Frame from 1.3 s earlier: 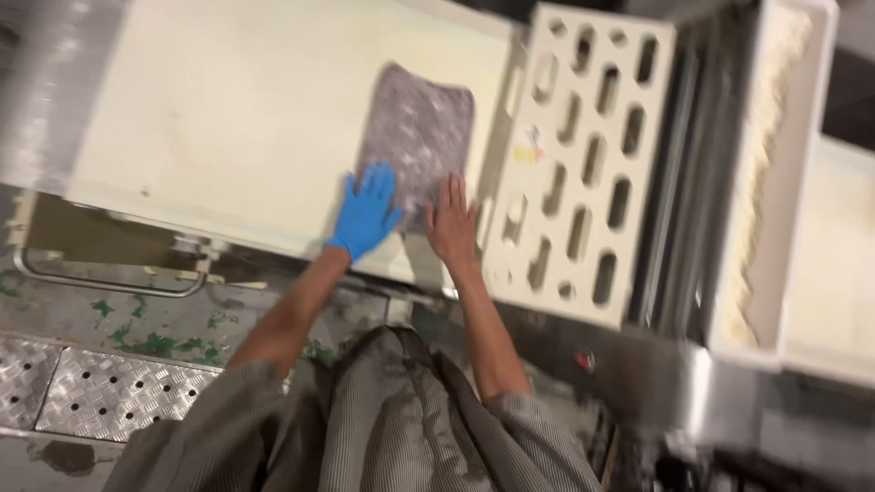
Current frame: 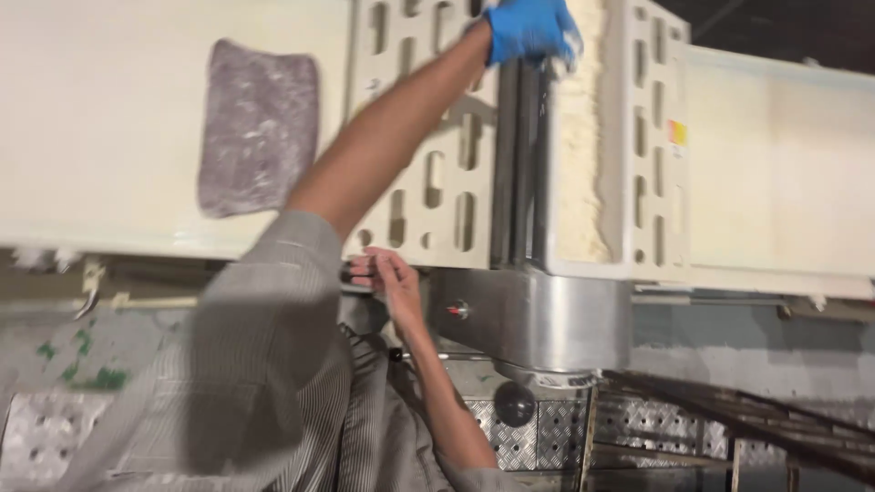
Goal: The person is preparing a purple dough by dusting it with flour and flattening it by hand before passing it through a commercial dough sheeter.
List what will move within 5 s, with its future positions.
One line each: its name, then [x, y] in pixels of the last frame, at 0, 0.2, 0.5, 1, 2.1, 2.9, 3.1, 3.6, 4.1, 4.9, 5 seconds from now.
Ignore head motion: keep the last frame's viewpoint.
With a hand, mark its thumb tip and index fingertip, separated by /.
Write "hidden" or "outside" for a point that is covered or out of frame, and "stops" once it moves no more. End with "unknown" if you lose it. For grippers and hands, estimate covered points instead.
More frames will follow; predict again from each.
sheeter lever with large black ball knob: [514, 403] [514, 403] [514, 403] [514, 403] [514, 403] [514, 403] [514, 403] [514, 403] [514, 403] [515, 438] [515, 443]
thin metal control bar with small black knobs: [454, 357] [454, 357] [454, 357] [454, 357] [454, 357] [454, 357] [454, 357] [454, 357] [454, 357] [512, 346] [511, 347]
left hand: [547, 59]/[550, 43] [399, 15]/[376, 25] [298, 100]/[290, 89] [311, 115]/[311, 78] [360, 148]/[355, 115] [256, 66]/[238, 33] [202, 2]/outside [320, 148]/[308, 123] [488, 377]/[490, 334] [521, 400]/[521, 434] [519, 404]/[520, 438]
right hand: [379, 255]/[362, 254] [375, 252]/[357, 251] [353, 246]/[337, 247] [326, 249]/[314, 246] [356, 263]/[346, 256] [360, 283]/[351, 275] [383, 260]/[376, 249] [434, 148]/[423, 127] [408, 364]/[408, 335] [554, 373]/[565, 356] [554, 371]/[564, 354]

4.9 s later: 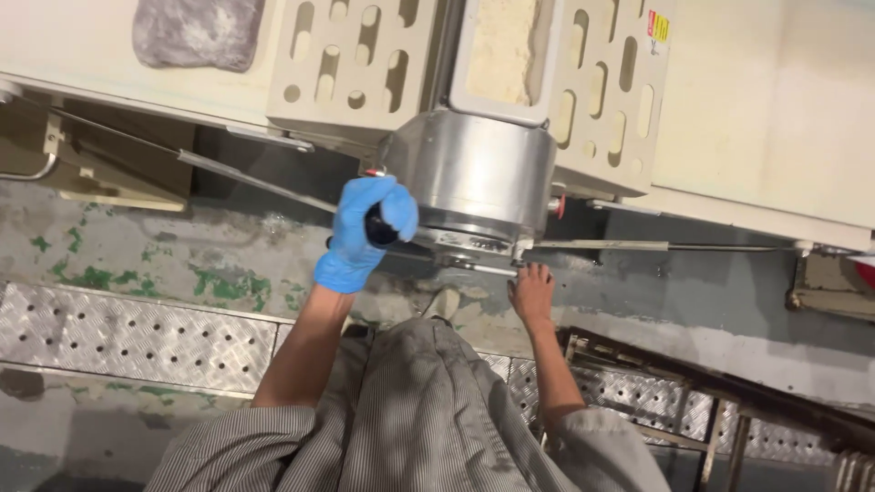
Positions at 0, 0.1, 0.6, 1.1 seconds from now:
sheeter lever with large black ball knob: [381, 225] [381, 232] [433, 261] [432, 258]
thin metal control bar with small black knobs: [476, 268] [474, 269] [444, 273] [441, 274]
left hand: [387, 182]/[389, 222] [386, 188]/[388, 227] [449, 220]/[445, 261] [446, 216]/[447, 255]

